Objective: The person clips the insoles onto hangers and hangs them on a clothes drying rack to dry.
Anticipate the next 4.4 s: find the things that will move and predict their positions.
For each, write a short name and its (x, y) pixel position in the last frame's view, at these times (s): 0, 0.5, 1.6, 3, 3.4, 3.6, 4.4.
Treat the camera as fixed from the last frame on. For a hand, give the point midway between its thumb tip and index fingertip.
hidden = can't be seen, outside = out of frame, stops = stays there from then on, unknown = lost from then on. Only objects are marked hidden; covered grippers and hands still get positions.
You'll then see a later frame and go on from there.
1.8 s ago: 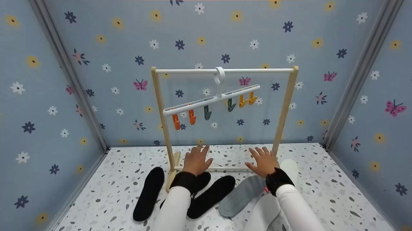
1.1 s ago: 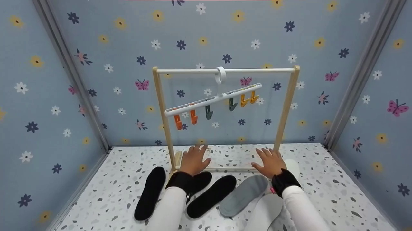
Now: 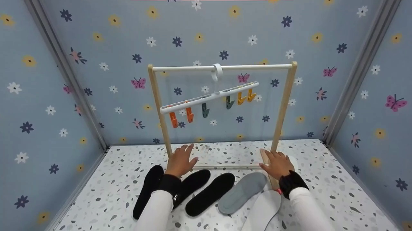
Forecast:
cream-white insole: (294, 164) (294, 164) (294, 164) (287, 174) (289, 177) stops
left hand: (191, 148) (183, 146) (169, 131) (169, 115) stops
right hand: (258, 154) (266, 160) (284, 173) (289, 184) stops

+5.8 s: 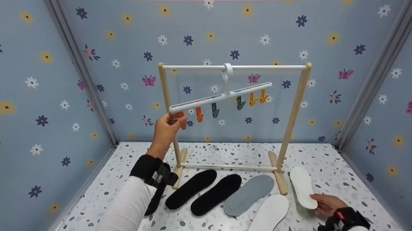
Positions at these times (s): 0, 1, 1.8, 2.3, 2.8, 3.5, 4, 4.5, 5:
cream-white insole: (303, 187) (294, 191) (289, 193) (274, 198) (257, 197) (243, 195) (234, 192) (225, 190) (219, 187)
right hand: (304, 193) (293, 196) (291, 197) (277, 201) (260, 200) (246, 199) (238, 197) (230, 196) (225, 195)

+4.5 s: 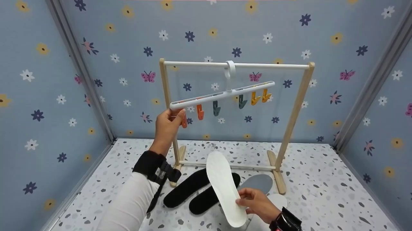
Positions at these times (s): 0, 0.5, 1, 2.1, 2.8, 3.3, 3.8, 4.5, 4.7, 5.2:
cream-white insole: (225, 189) (219, 186) (212, 185) (203, 178) (200, 171) (198, 167) (197, 165) (194, 163) stops
right hand: (230, 196) (224, 195) (219, 193) (210, 187) (207, 181) (205, 177) (204, 174) (201, 173) stops

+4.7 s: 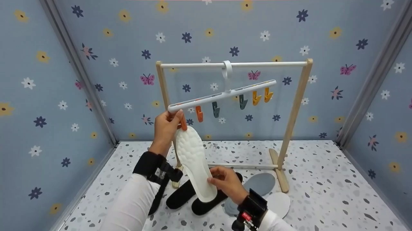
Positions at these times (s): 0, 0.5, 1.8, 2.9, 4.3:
cream-white insole: (195, 164) (196, 162) (195, 161) (194, 161) (195, 153)
right hand: (202, 173) (203, 172) (201, 171) (203, 176) (211, 177)

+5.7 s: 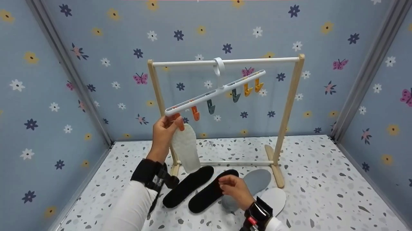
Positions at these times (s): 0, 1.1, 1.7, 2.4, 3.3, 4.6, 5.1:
left hand: (175, 113) (174, 114) (171, 115) (166, 119) (177, 120) (187, 113) (187, 109)
right hand: (215, 180) (215, 182) (216, 183) (219, 183) (232, 182) (255, 185) (255, 185)

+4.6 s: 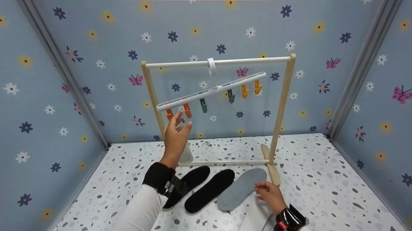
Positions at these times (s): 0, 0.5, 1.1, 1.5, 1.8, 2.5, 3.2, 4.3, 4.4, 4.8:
grey insole: (242, 189) (242, 189) (242, 189) (242, 189) (242, 189) (242, 189) (239, 182) (236, 180) stops
left hand: (181, 113) (181, 109) (181, 105) (179, 105) (179, 103) stops
right hand: (250, 184) (251, 184) (258, 185) (256, 185) (254, 187) (248, 188) (245, 186) (242, 185) stops

